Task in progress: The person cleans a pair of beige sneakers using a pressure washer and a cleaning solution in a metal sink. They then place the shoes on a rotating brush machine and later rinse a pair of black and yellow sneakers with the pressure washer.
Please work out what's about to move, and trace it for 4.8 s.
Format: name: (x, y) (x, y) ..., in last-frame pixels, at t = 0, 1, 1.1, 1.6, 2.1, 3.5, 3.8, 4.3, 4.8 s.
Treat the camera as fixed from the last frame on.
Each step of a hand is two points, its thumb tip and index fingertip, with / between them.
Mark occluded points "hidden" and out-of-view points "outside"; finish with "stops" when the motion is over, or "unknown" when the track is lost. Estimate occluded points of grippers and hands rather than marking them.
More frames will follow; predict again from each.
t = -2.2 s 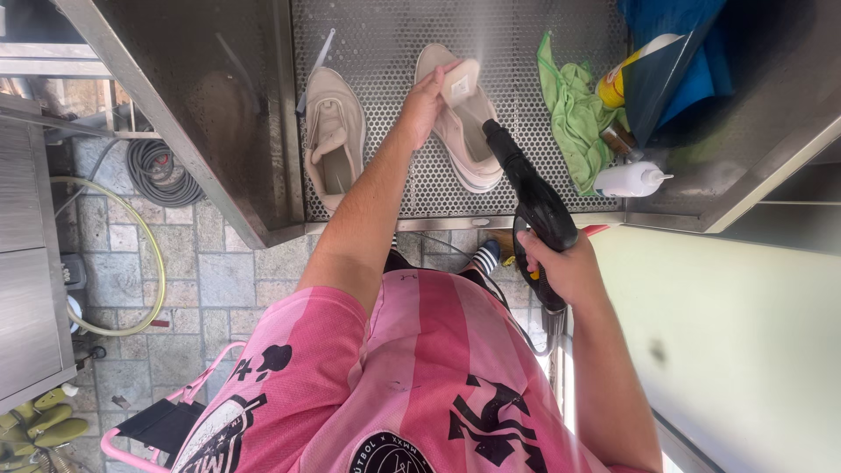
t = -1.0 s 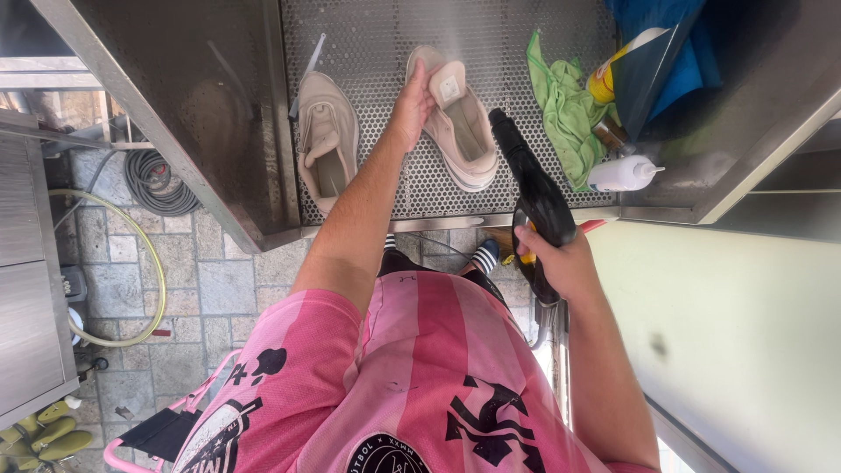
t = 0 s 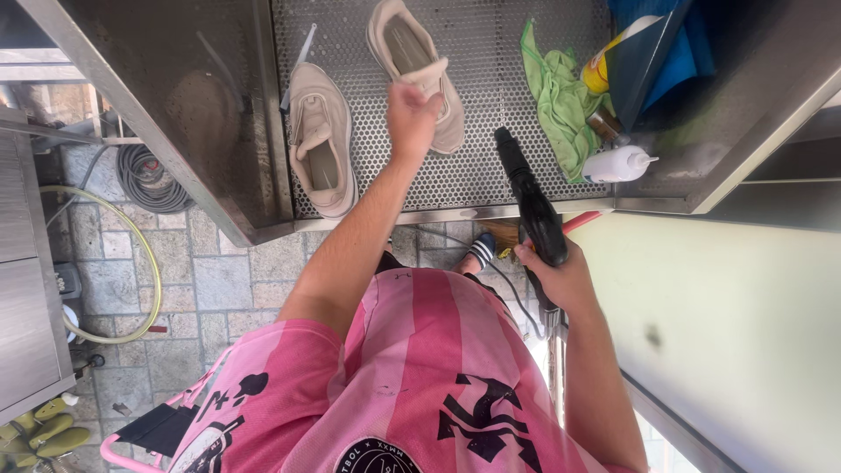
beige sneaker: (418, 72) (417, 92) stops
black spray gun with yellow trigger: (539, 217) (542, 226) (549, 223) (551, 224) (536, 217) (523, 208) (525, 207) (538, 217) (551, 223)
left hand: (439, 93)/(419, 88) (443, 77)/(429, 75) (437, 78)/(434, 72) (428, 89)/(428, 77) (432, 36)/(413, 56) (436, 47)/(431, 81) (439, 47)/(427, 68) (447, 50)/(438, 82) (449, 112)/(425, 73)
right hand: (519, 251)/(529, 248) (533, 262)/(542, 264) (536, 258)/(546, 262) (539, 259)/(549, 263) (523, 254)/(533, 256) (509, 245)/(524, 245) (511, 243)/(525, 245) (524, 254)/(535, 258) (531, 252)/(540, 250)

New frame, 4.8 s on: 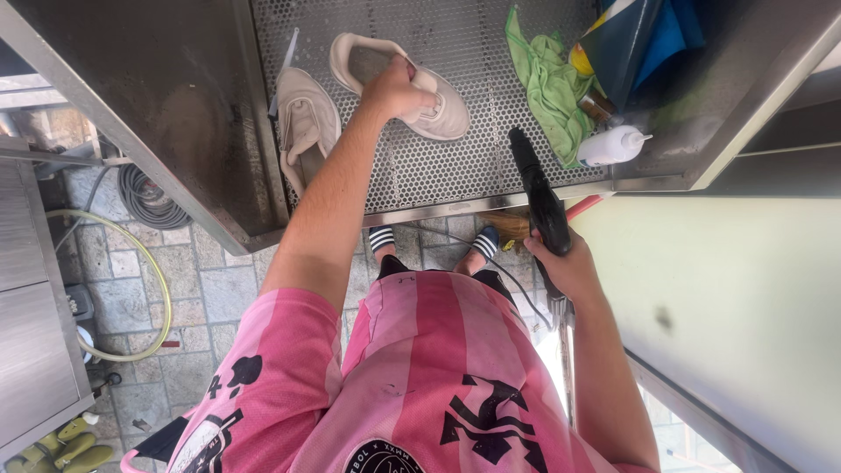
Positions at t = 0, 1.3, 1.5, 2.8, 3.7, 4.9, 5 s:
beige sneaker: (405, 87) (411, 128) (413, 135) (425, 155) (416, 151) stops
black spray gun with yellow trigger: (547, 210) (540, 104) stops
white squeeze bottle: (611, 146) (621, 129) (628, 125) (498, 156) (486, 166) (500, 165) (498, 164)
left hand: (437, 106)/(410, 69) (408, 118)/(400, 107) (422, 133)/(404, 123) (436, 162)/(424, 147) (430, 144)/(412, 131) (438, 183)/(434, 172) (441, 185)/(429, 182)
right hand: (528, 241)/(538, 238) (592, 132)/(638, 110) (600, 141)/(650, 106) (482, 187)/(508, 161) (467, 194)/(492, 161) (481, 187)/(512, 168) (479, 188)/(510, 167)

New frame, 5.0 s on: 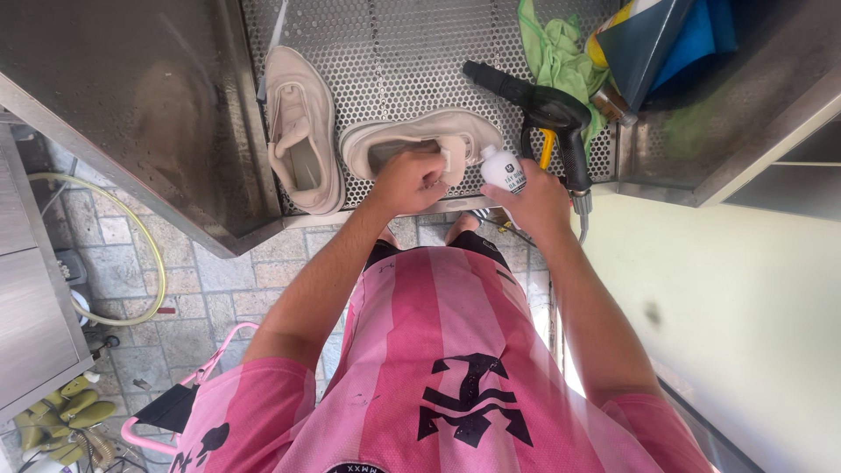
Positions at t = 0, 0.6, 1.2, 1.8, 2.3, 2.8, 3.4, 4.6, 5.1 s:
beige sneaker: (420, 142) (417, 135) (422, 115) (423, 122) (424, 115) (423, 115) (418, 118) (176, 190) (411, 115)
white squeeze bottle: (503, 172) (513, 180) (492, 177) (503, 182) (488, 188) (496, 185) (497, 177) (515, 178) (652, 159)
left hand: (442, 185)/(429, 182) (443, 154)/(443, 144) (435, 145)/(441, 157) (441, 108)/(433, 125) (443, 98)/(438, 114) (447, 94)/(440, 117) (427, 111)/(425, 89) (144, 261)/(218, 243) (411, 142)/(410, 125)
right hand: (482, 192)/(516, 169) (493, 196)/(521, 166) (473, 194)/(500, 165) (482, 199)/(512, 173) (471, 207)/(501, 176) (476, 202)/(503, 174) (483, 190)/(512, 165) (505, 186)/(537, 150) (631, 160)/(704, 139)

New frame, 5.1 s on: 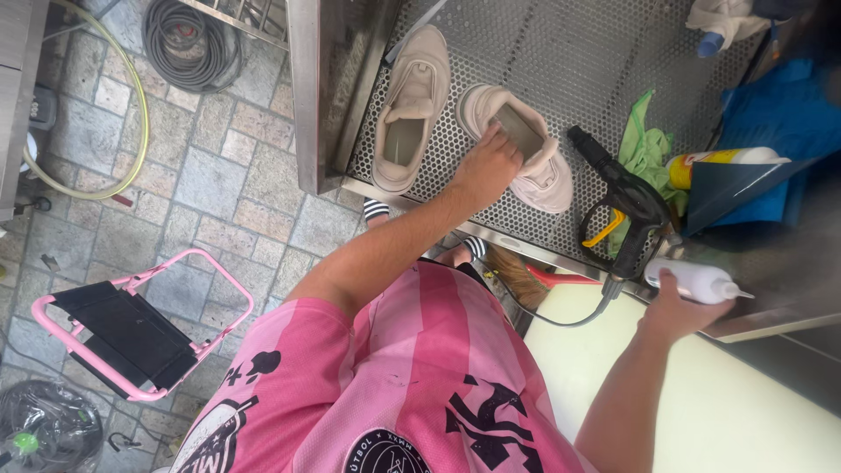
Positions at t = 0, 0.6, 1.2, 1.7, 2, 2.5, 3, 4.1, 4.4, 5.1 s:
beige sneaker: (518, 147) (546, 131) (468, 85) (418, 83) stops
beige sneaker: (410, 109) (410, 109) (410, 109) (491, 124) (521, 129) (527, 127) (542, 125) (572, 100) (563, 100) (566, 93)
black spray gun with yellow trigger: (635, 198) (635, 198) (635, 198) (635, 198) (635, 198) (638, 197) (626, 261) (588, 306) (600, 298) (609, 289)
white squeeze bottle: (691, 281) (669, 263) stops
left hand: (504, 168)/(511, 155) (522, 146)/(523, 133) (462, 98)/(461, 55) (415, 104)/(416, 61) (429, 125)/(435, 100) (552, 173)/(530, 152) (529, 137)/(556, 117) (578, 108)/(574, 113) (582, 127)/(570, 129) (593, 103)/(585, 110)
right hand: (664, 273)/(729, 283) (637, 269)/(681, 258) (449, 240)/(453, 194) (454, 194)/(472, 169) (563, 226)/(603, 202) (618, 235)/(651, 222) (600, 285)/(601, 275) (550, 322)/(555, 317) (563, 313)/(566, 309) (571, 303)/(571, 305)

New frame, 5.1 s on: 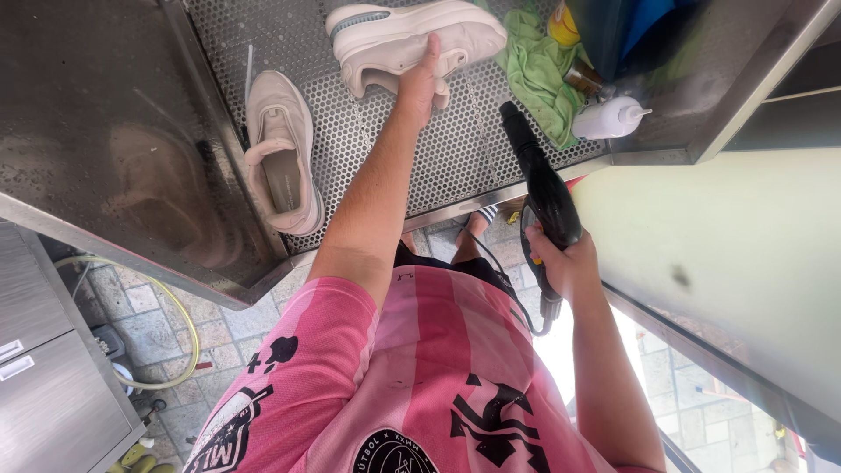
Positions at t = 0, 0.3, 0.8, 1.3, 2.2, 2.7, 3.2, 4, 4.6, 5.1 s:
black spray gun with yellow trigger: (551, 198) (550, 194) (547, 187) (542, 185) (559, 194) (544, 184) (537, 174) (529, 165) (527, 162) (526, 158)
left hand: (433, 39)/(440, 45) (432, 38)/(441, 44) (431, 36)/(444, 48) (432, 37)/(445, 49) (440, 47)/(443, 55) (439, 47)/(446, 52) (441, 49)/(450, 56) (441, 49)/(452, 59) stops
right hand: (531, 232)/(535, 233) (531, 228)/(535, 228) (527, 225)/(533, 226) (521, 217)/(529, 221) (535, 230)/(541, 226) (522, 223)/(528, 221) (514, 206)/(523, 212) (506, 196)/(515, 205) (504, 192)/(512, 201) (504, 186)/(511, 194)

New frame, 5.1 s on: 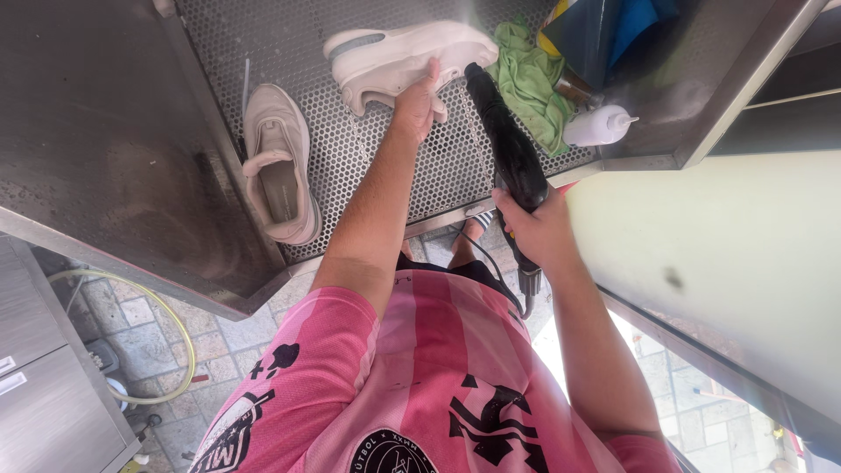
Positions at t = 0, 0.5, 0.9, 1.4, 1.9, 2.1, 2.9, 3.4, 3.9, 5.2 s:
beige sneaker: (407, 63) (407, 58) (407, 66) (412, 62) (414, 61) (414, 60) (414, 61) (414, 61) (413, 62) (421, 101)
black spray gun with yellow trigger: (519, 166) (540, 179) (537, 197) (533, 200) (532, 190) (532, 188) (525, 182) (525, 180) (524, 178) (484, 154)
left hand: (434, 59)/(448, 74) (431, 57)/(444, 76) (433, 68)/(436, 77) (437, 59)/(436, 71) (436, 50)/(443, 70) (436, 47)/(440, 64) (435, 50)/(443, 63) (437, 50)/(447, 62) (435, 51)/(446, 62) (447, 142)/(437, 144)
right hand: (498, 193)/(505, 200) (519, 212)/(525, 212) (518, 230)/(525, 231) (517, 231)/(528, 229) (514, 221)/(523, 228) (514, 218)/(523, 222) (507, 210)/(516, 220) (507, 209)/(515, 219) (506, 209)/(515, 219) (479, 189)/(490, 193)

